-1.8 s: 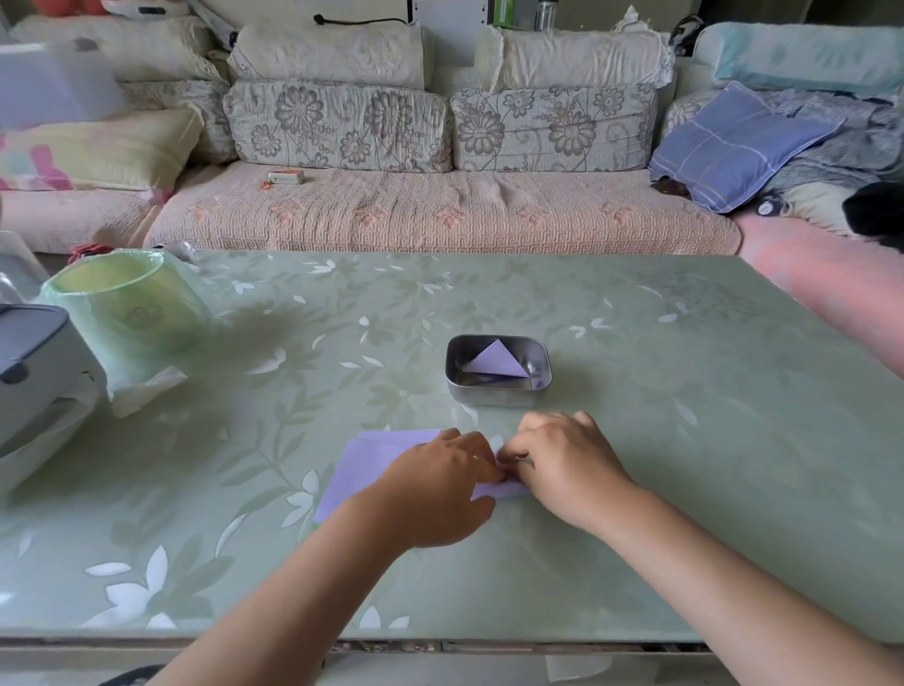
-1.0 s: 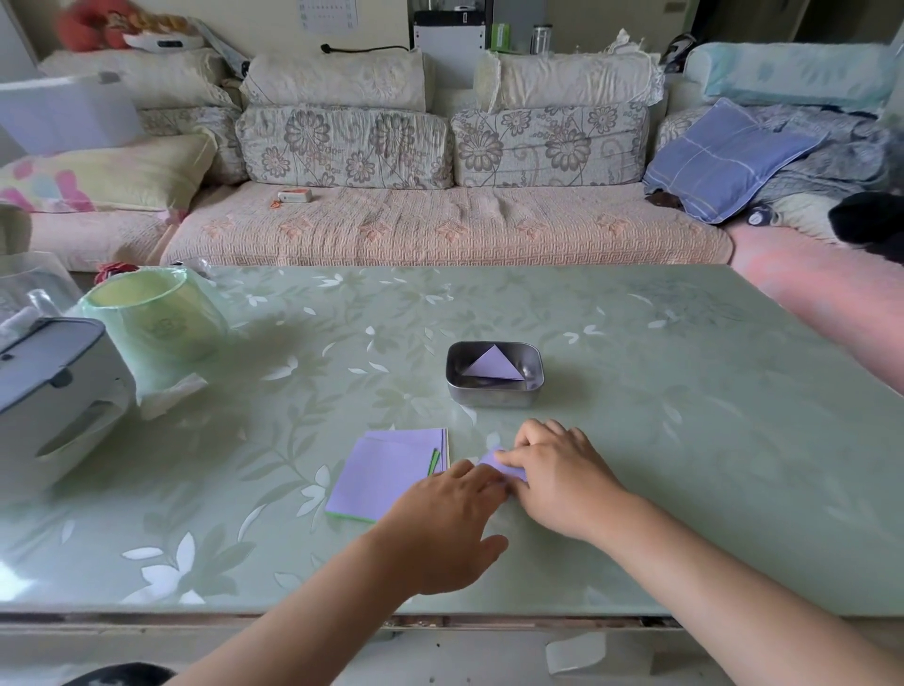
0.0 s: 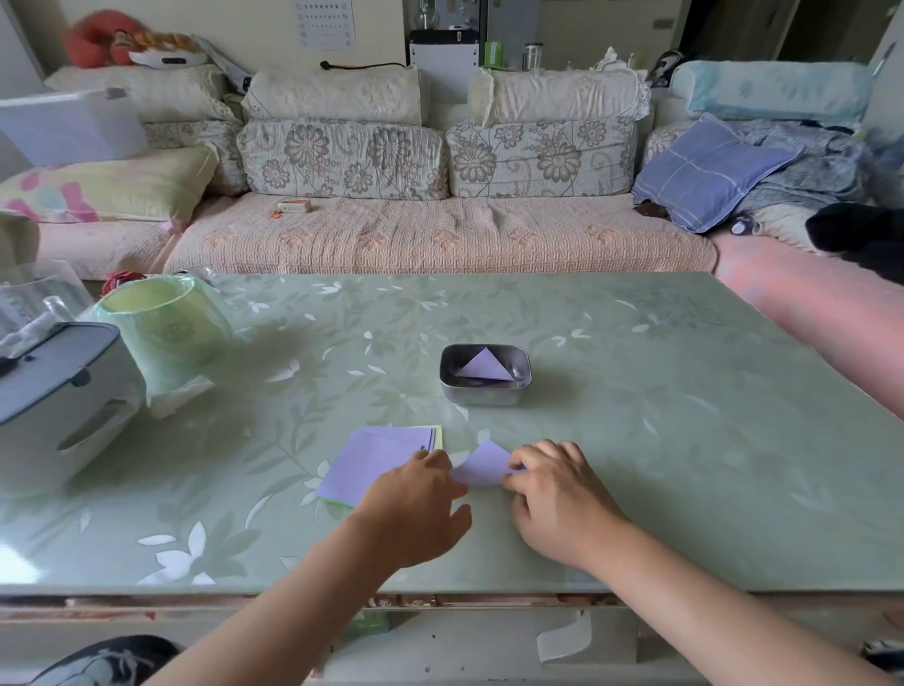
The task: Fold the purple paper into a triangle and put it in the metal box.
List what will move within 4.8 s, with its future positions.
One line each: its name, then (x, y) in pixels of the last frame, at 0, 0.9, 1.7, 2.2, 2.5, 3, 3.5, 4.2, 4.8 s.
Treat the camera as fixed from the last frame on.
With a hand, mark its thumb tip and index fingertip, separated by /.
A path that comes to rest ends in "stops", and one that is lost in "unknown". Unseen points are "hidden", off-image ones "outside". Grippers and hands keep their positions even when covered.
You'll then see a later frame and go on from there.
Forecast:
purple paper sheet: (487, 465) (496, 462) (505, 468) (499, 462) (495, 457) (499, 442) (493, 438) (485, 451) (463, 431)
left hand: (467, 500)/(468, 481) (497, 505)/(507, 471) (493, 488)/(502, 462) (498, 479)/(492, 431) (496, 471)/(499, 420) (483, 467)/(490, 425) (479, 436)/(488, 428) (486, 428)/(487, 432) (450, 411)/(453, 417)
right hand: (525, 501)/(515, 512) (525, 500)/(501, 488) (561, 476)/(545, 477) (507, 477)/(510, 443) (505, 477)/(509, 455) (509, 436)/(512, 446) (501, 427)/(502, 429) (494, 437)/(497, 436) (514, 425)/(520, 427)

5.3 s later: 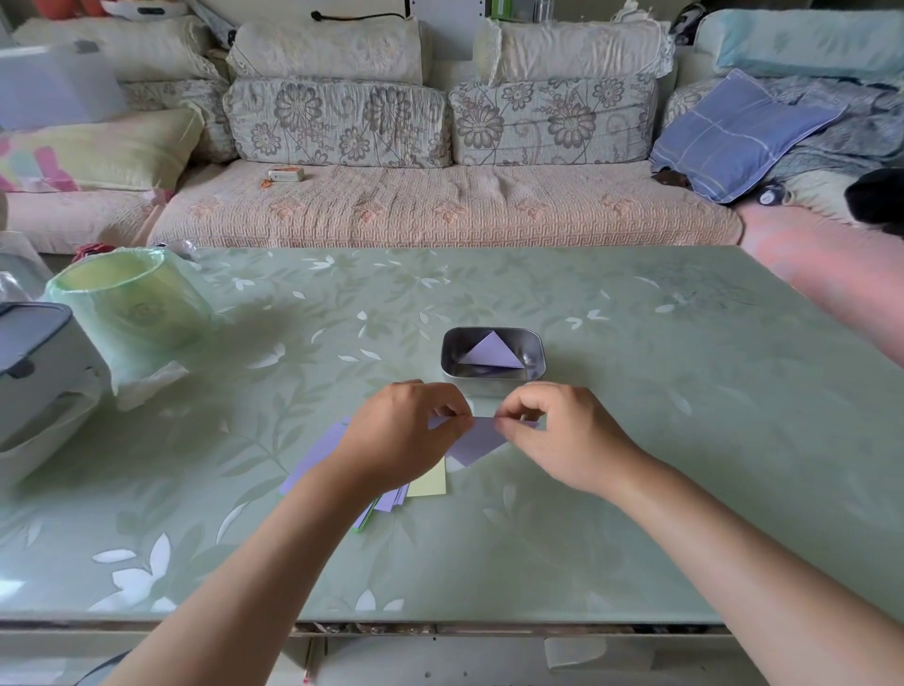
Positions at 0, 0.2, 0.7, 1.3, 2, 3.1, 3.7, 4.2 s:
purple paper sheet: (476, 436) (477, 438) (484, 431) (487, 439) (469, 425) (485, 411) (493, 420) (508, 450)
left hand: (463, 414)/(468, 420) (474, 416)/(476, 421) (433, 416)/(442, 423) (491, 419)/(487, 427) (446, 406)/(450, 417) (480, 406)/(488, 408) (487, 416)/(482, 426) (483, 444)/(493, 426)
right hand: (498, 423)/(500, 427) (486, 425)/(495, 432) (515, 413)/(517, 424) (505, 424)/(505, 433) (518, 417)/(508, 403) (503, 405)/(509, 420) (501, 409)/(504, 421) (508, 438)/(514, 448)

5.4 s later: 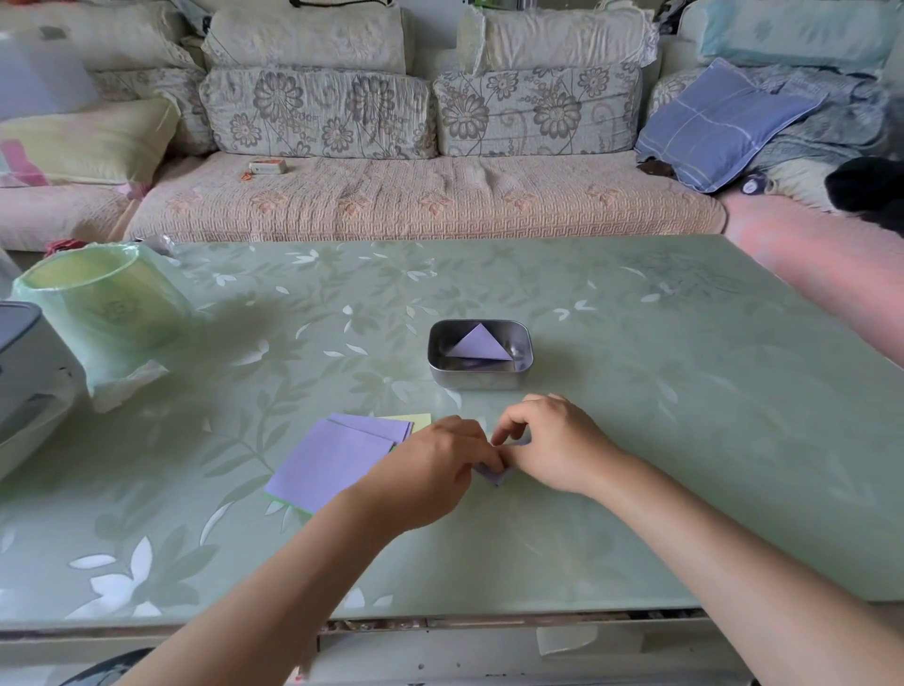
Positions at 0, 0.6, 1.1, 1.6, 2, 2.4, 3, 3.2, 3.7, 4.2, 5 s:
purple paper sheet: (496, 465) (502, 462) (506, 460) (501, 462) (506, 460) (505, 459) (506, 456) (501, 460) (479, 451) (482, 446) (457, 420)
left hand: (456, 462)/(501, 471) (462, 477)/(512, 468) (489, 481)/(526, 449) (495, 484)/(524, 461) (479, 503)/(507, 483) (481, 498)/(508, 475) (510, 501)/(512, 479) (511, 490)/(507, 460) (488, 445)/(493, 451) (478, 426)/(484, 435) (439, 404)/(447, 416)
right hand: (488, 454)/(493, 444) (498, 459)/(508, 431) (534, 434)/(519, 432) (522, 445)/(521, 437) (524, 444)/(519, 437) (519, 445)/(520, 434) (537, 431)/(519, 433) (543, 424)/(520, 432) (512, 448)/(498, 437) (501, 425)/(500, 433) (529, 407)/(533, 414)

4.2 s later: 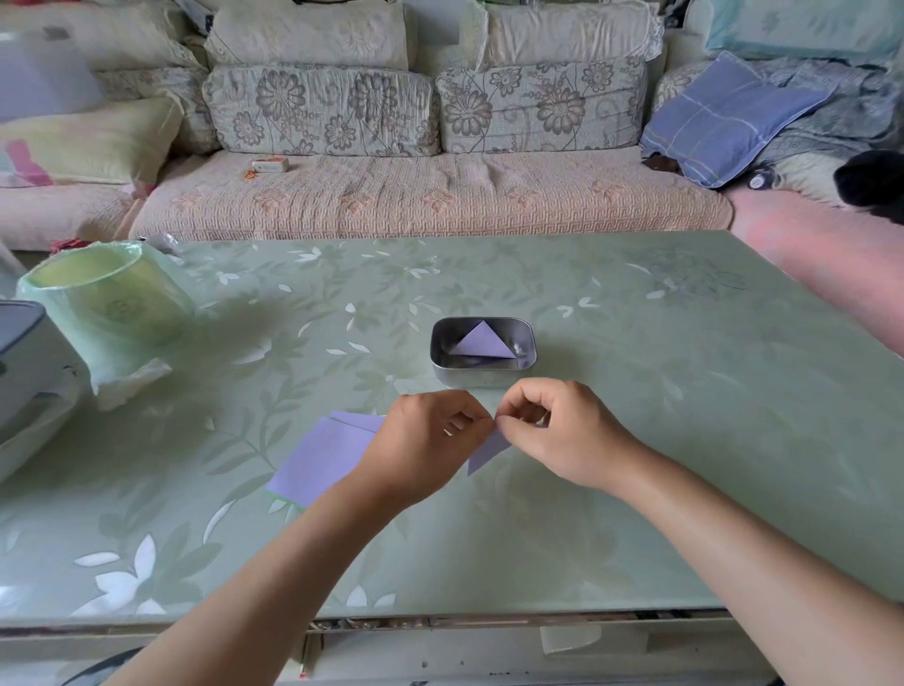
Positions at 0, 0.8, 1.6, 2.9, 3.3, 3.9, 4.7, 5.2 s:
purple paper sheet: (484, 444) (459, 418) (466, 435) (499, 434) (503, 420) (506, 405) (474, 405) (467, 400)
left hand: (481, 424)/(487, 433) (441, 402)/(449, 414) (451, 420)/(458, 425) (482, 410)/(489, 422) (473, 410)/(479, 417) (465, 393)/(468, 385) (461, 381)/(469, 391) (460, 375)/(463, 382)
right hand: (503, 423)/(502, 431) (532, 405)/(537, 411) (493, 412)/(498, 424) (497, 403)/(501, 415) (506, 388)/(509, 406) (514, 372)/(516, 392) (501, 400)/(504, 412) (477, 392)/(482, 395)

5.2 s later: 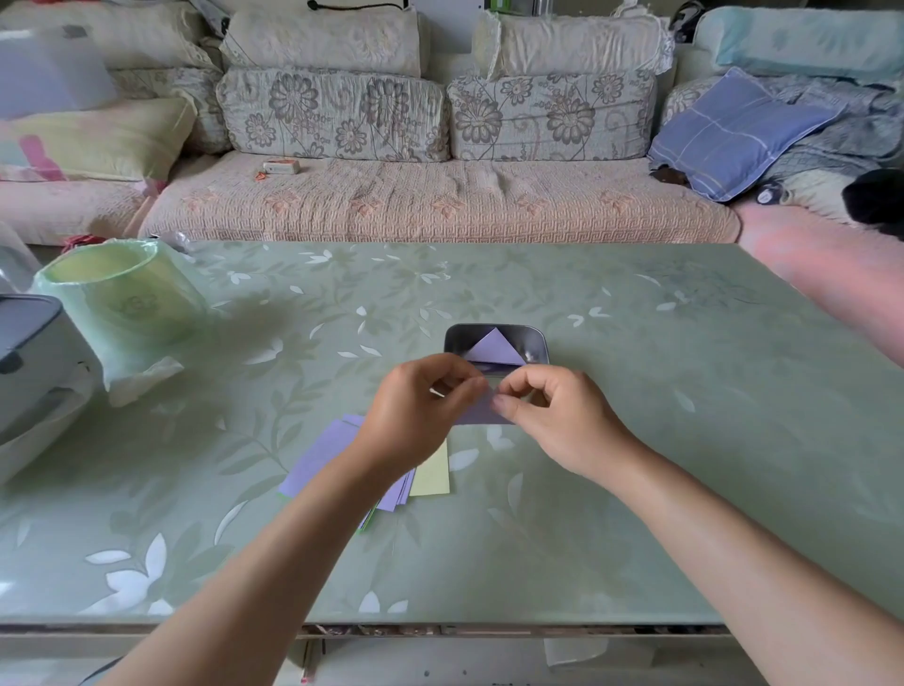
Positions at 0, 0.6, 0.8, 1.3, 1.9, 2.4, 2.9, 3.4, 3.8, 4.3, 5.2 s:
purple paper sheet: (482, 407) (503, 354) (510, 344) (498, 354) stops
purple paper sheet: (321, 458) (321, 458) (321, 458) (321, 458) (321, 458) (288, 474) (282, 477) (320, 459) (414, 429) (486, 408) (511, 419)
left hand: (477, 382)/(480, 389) (438, 374)/(442, 363) (449, 380)/(442, 341) (452, 390)/(443, 379) (422, 385)/(413, 340) (355, 509)/(351, 411) (321, 428)/(337, 386) (366, 420)/(359, 375) (417, 397)/(404, 405) (466, 404)/(451, 418) (501, 414)/(498, 418)
right hand: (493, 399)/(498, 402) (503, 351)/(507, 353) (513, 337)/(517, 331) (492, 347)/(515, 349) (471, 329)/(482, 334) (355, 481)/(381, 431) (378, 443)/(377, 430) (407, 417)/(414, 425) (512, 418)/(473, 385) (495, 441)/(502, 434) (511, 419)/(513, 416)

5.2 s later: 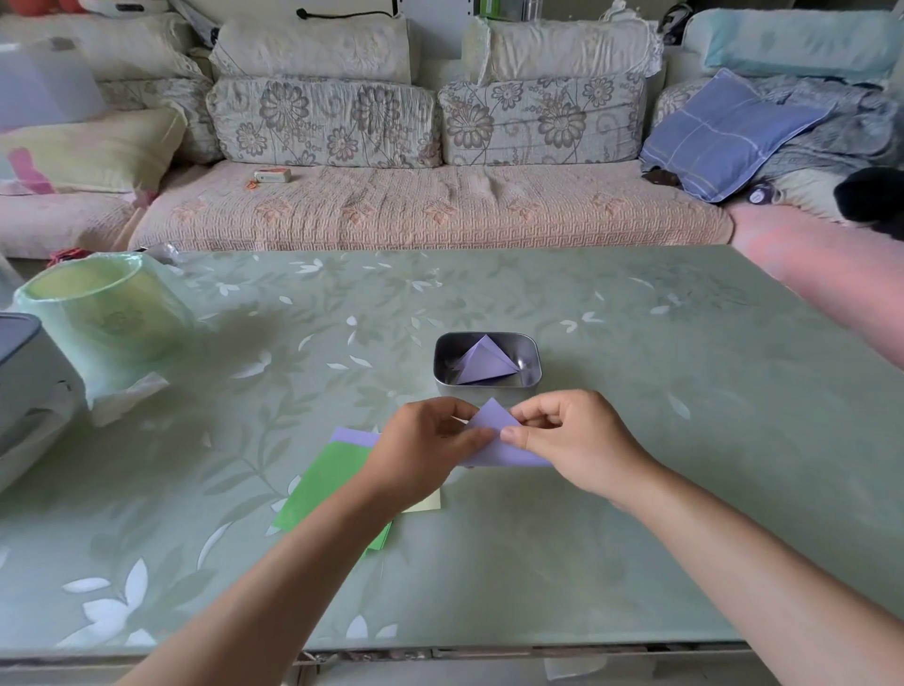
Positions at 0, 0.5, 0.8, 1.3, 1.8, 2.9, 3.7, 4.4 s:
purple paper sheet: (494, 438) (496, 432) (495, 431) (496, 427) (496, 428) (488, 461) stops
left hand: (491, 426)/(489, 430) (478, 415)/(475, 434) (479, 414)/(499, 406) (481, 410)/(499, 407) (484, 408)/(502, 409) (486, 484)/(503, 486) (496, 544)/(491, 507) (498, 533)/(506, 493)
right hand: (502, 431)/(504, 428) (506, 424)/(504, 421) (504, 419)/(504, 426) (511, 404)/(499, 394) (502, 411)/(500, 414) (484, 433)/(500, 440) (492, 472)/(494, 461) (526, 516)/(528, 526)

